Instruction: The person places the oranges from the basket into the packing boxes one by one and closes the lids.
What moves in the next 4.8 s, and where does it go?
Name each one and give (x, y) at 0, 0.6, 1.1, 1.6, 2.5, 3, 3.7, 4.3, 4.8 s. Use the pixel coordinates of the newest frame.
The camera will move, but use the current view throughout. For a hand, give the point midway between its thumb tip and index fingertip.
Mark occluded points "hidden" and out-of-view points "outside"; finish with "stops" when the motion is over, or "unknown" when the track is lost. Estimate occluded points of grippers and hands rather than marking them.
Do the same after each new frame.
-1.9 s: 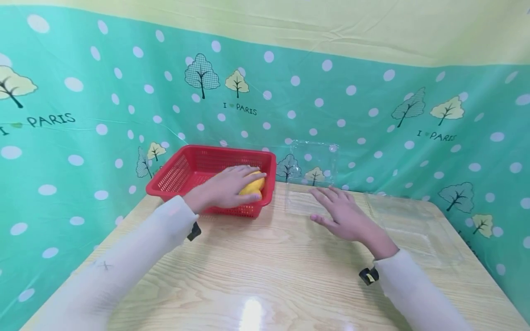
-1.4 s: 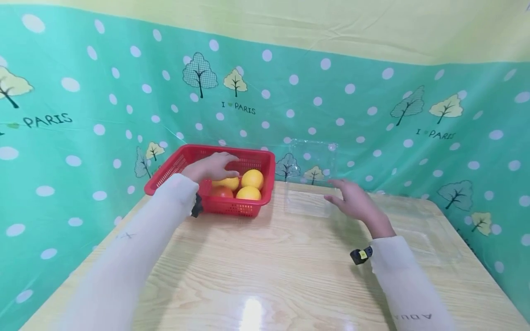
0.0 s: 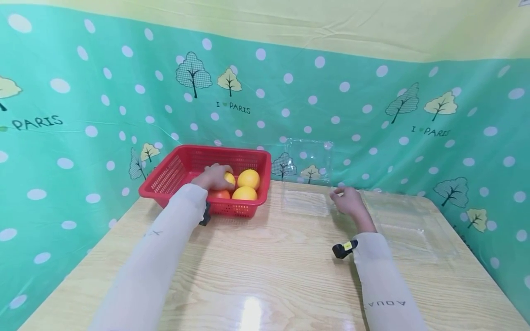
yellow orange: (225, 180) (227, 173) (231, 165) (251, 164) (286, 170) (299, 182) (303, 194) (304, 194) (299, 194)
left hand: (229, 183) (230, 177) (235, 168) (256, 165) (290, 173) (304, 185) (307, 196) (308, 195) (305, 188)

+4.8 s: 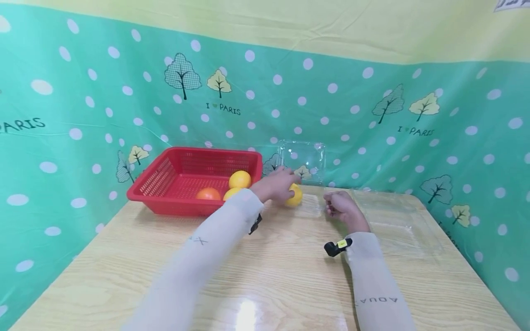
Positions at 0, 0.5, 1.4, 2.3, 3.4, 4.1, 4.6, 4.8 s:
yellow orange: (240, 180) (241, 180) (243, 180) (243, 179) (244, 164) (261, 154) (288, 160) (297, 166)
left hand: (295, 188) (271, 169) (243, 179) (246, 183) (249, 165) (267, 154) (295, 162) (305, 166)

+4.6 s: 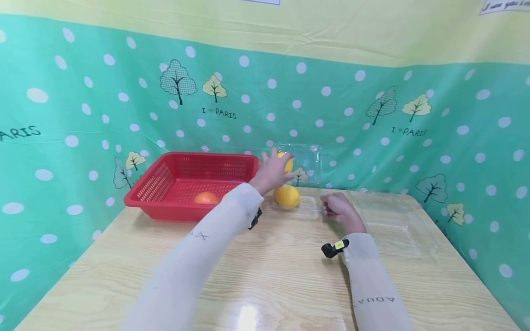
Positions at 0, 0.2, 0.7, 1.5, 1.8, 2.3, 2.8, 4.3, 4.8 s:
yellow orange: (284, 163) (293, 168) (305, 179) (312, 192) (312, 192) (311, 194) stops
left hand: (290, 164) (300, 168) (313, 180) (320, 194) (320, 195) (319, 195) (308, 182) (275, 161) (276, 153)

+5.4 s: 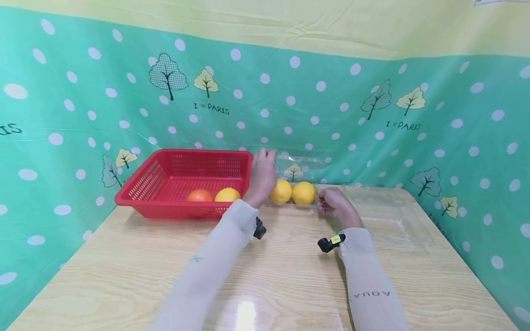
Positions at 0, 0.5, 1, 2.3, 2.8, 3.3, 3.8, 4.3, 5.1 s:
left hand: (273, 158) (271, 173) (272, 194) (273, 205) stops
right hand: (316, 197) (316, 197) (317, 197) (307, 202) (309, 211) (312, 204) (311, 206) (312, 207) (307, 202)

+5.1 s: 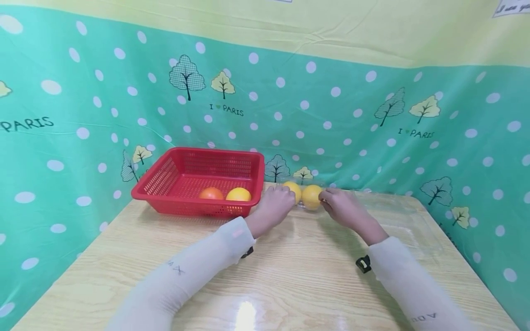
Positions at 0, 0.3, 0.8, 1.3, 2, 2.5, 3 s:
yellow orange: (312, 197) (312, 196) (311, 190) stops
left hand: (285, 203) (288, 201) (289, 195) (287, 191) stops
right hand: (318, 204) (313, 203) (311, 196) (310, 193) (314, 188) (332, 188) (369, 189)

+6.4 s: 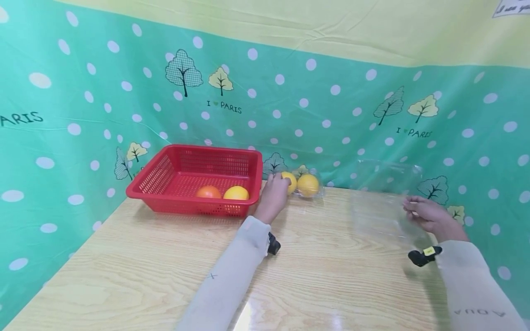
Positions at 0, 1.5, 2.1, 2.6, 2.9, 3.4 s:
clear plastic clamshell box: hidden (310, 206) (305, 204) (301, 204) stops
left hand: (286, 189) (265, 173) (244, 191) (236, 198) (239, 198) (241, 197)

